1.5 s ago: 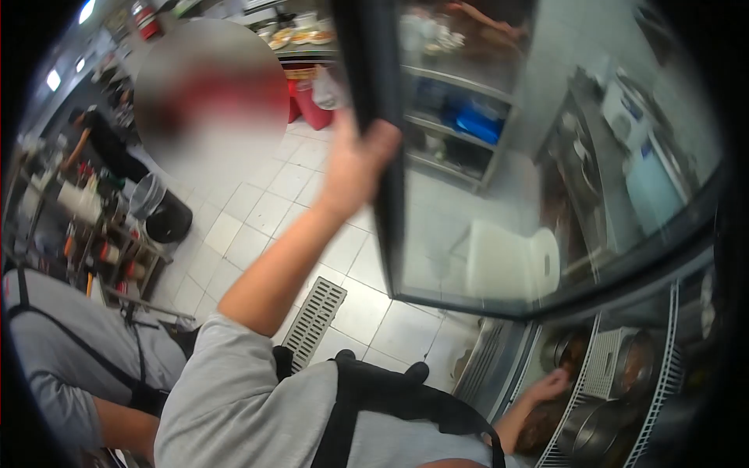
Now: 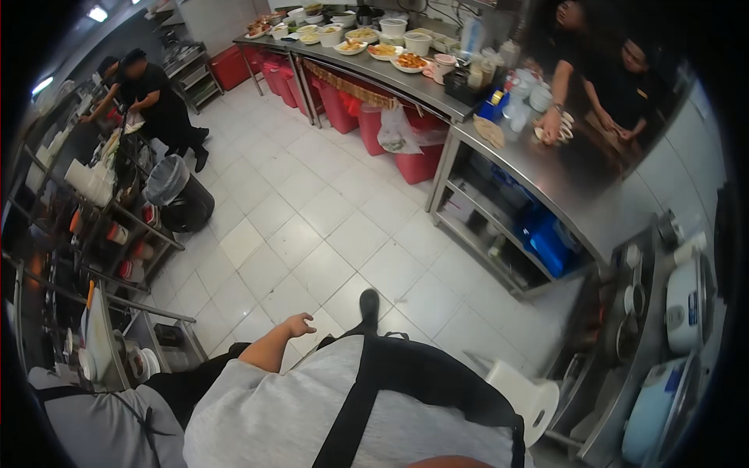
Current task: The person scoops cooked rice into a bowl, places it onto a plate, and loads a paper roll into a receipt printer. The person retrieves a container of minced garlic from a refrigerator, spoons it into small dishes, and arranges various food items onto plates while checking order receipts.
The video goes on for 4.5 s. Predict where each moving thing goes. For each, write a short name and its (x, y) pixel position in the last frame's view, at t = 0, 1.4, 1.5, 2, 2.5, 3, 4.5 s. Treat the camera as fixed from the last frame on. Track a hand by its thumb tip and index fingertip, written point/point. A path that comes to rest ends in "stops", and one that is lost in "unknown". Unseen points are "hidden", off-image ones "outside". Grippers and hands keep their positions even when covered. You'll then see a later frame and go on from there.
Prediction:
round white bowl of fried rice: (363, 36) (363, 36) (362, 36) (362, 38) (356, 20) (354, 17) (568, 160)
left hand: (315, 330)/(310, 320) (312, 67)/(312, 70) (315, 59)/(316, 61) (335, 46)/(338, 49) (337, 49)/(341, 51) (337, 50)/(341, 51) (339, 63)/(334, 64)
right hand: (489, 387)/(489, 389) (360, 33)/(362, 32) (362, 36)/(364, 36) (366, 40)/(368, 42) (359, 23)/(361, 25) (358, 21)/(359, 23) (563, 161)/(565, 164)

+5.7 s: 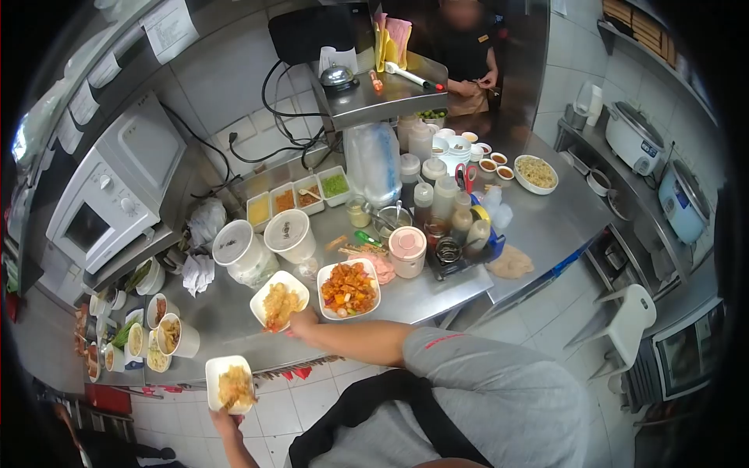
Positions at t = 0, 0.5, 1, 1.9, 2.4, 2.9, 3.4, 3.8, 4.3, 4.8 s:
round white bowl of fried rice: (536, 173) (536, 173) (536, 173) (534, 176) (514, 134) stops
square white plate of shrimp tempura: (231, 385) (339, 414) (549, 279) (550, 215) (550, 215) (550, 212) (529, 167) stops
square white plate of shrimp tempura: (280, 302) (400, 338) (602, 248) (579, 193) (576, 177) (577, 177) (554, 156) (547, 154) stops
wooden clothespin: hidden (494, 187) (494, 187) (494, 187) (494, 187) (494, 187) (494, 187) (497, 188) (552, 197) (506, 146)
left hand: (224, 405)/(218, 397) (318, 437)/(307, 422) (531, 287)/(525, 275) (530, 178)/(529, 182) (528, 148)/(520, 150) (570, 226)/(549, 222) (546, 181)/(529, 174) (506, 185)/(503, 175) (558, 191)/(555, 191) (552, 226)/(541, 217)
right hand: (292, 315)/(297, 313) (428, 335)/(409, 335) (606, 265)/(599, 260) (586, 206)/(582, 204) (585, 189)/(581, 186) (586, 187)/(584, 184) (565, 162)/(561, 162) (565, 181)/(560, 181) (565, 186)/(560, 180) (515, 139)/(510, 135)

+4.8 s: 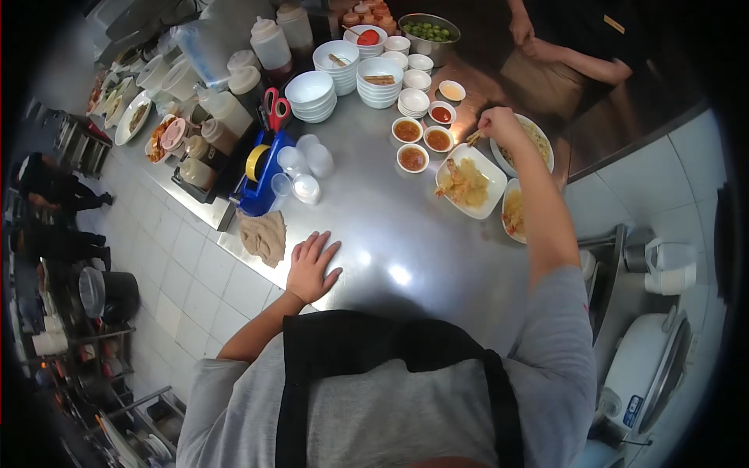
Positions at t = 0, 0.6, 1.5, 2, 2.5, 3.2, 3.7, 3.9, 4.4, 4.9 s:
wooden clothespin: (473, 137) (468, 153) hidden hidden hidden hidden hidden hidden hidden hidden
right hand: (484, 139)/(481, 127) (465, 151)/(466, 146) (460, 126)/(464, 128) (200, 266)/(197, 260) (128, 247)/(133, 246) (100, 161)/(104, 161) (81, 77)/(83, 78) unknown

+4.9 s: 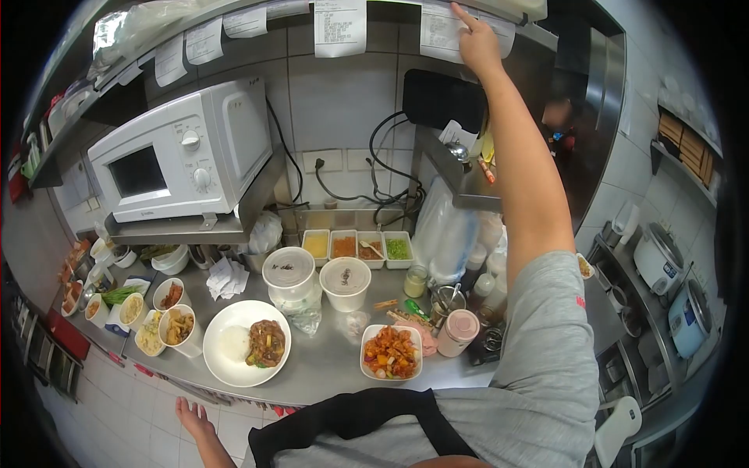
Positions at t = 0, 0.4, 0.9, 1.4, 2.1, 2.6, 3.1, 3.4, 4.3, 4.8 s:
square white dish of orange stir-fry: (391, 352) (391, 352) (391, 352) (391, 352) (391, 352) (382, 351) (352, 363) (355, 365) (343, 360) (301, 273)
pink cleaning cloth: (421, 335) (421, 335) (421, 335) (421, 335) (421, 335) (421, 335) (408, 335) stops
left hand: (181, 399)/(178, 398) (183, 398)/(179, 396) (183, 404)/(178, 399) (165, 398)/(162, 401) (182, 378)/(180, 381) (304, 398)/(309, 387) (319, 368)/(320, 362) (322, 373)/(325, 372) (315, 380)/(320, 370) (271, 294)/(276, 288)
right hand: (469, 32)/(456, 7) (479, 32)/(464, 10) (469, 26)/(469, 11) (406, 41)/(449, 38) (428, 364)/(428, 360) (406, 373)/(403, 359) (408, 350)/(406, 337) (410, 352)/(410, 339) (406, 342)/(408, 337) (349, 239)/(348, 239)

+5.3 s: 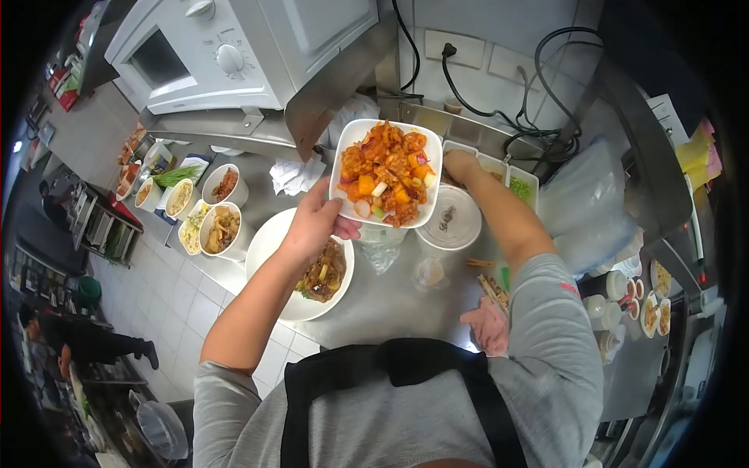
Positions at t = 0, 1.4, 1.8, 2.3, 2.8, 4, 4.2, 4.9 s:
square white dish of orange stir-fry: (386, 173) (408, 324) (408, 324) (412, 355) (428, 373) (605, 426) (628, 401) (652, 350)
pink cleaning cloth: (487, 325) (487, 328) (490, 376) (450, 349) (487, 349) (473, 344) stops
left hand: (338, 201)/(347, 187) (356, 332)/(357, 317) (394, 363)/(383, 345) (386, 388)/(390, 370) (399, 410)/(406, 395) outside/(593, 444) (599, 457)/(601, 431) (590, 435)/(591, 425)
right hand: (450, 162)/(450, 163) (481, 354)/(482, 341) (506, 383)/(516, 375) (471, 348)/(470, 338) (492, 381)/(492, 378) (616, 444)/(616, 431) (629, 421)/(631, 410) (668, 370)/(668, 367)

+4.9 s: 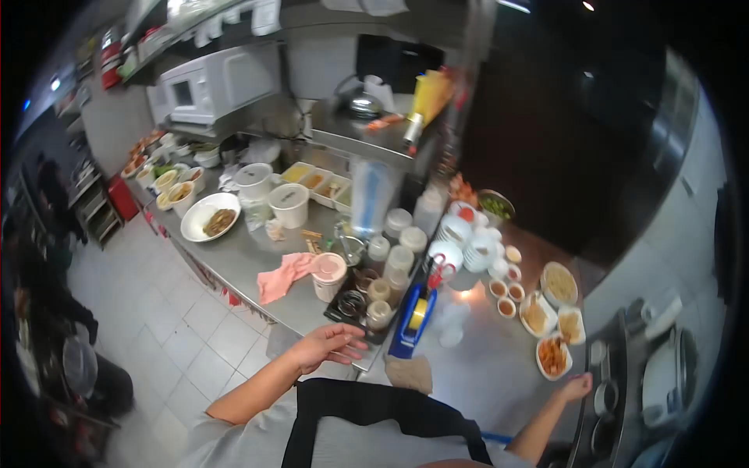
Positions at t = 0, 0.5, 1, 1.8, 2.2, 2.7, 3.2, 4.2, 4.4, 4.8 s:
white paper order receipt: hidden (293, 3) (179, 156) (239, 261) stops
left hand: (351, 338)/(360, 336) (217, 290)/(223, 300) (170, 241)/(189, 233) (230, 273)/(232, 264) (228, 273)/(232, 267) (226, 272)/(230, 266) (225, 273)/(229, 265) (233, 271)/(237, 259) stops
right hand: (584, 373)/(583, 370) (294, 42)/(299, 30) (207, 170)/(201, 151) (247, 276)/(251, 259) stops

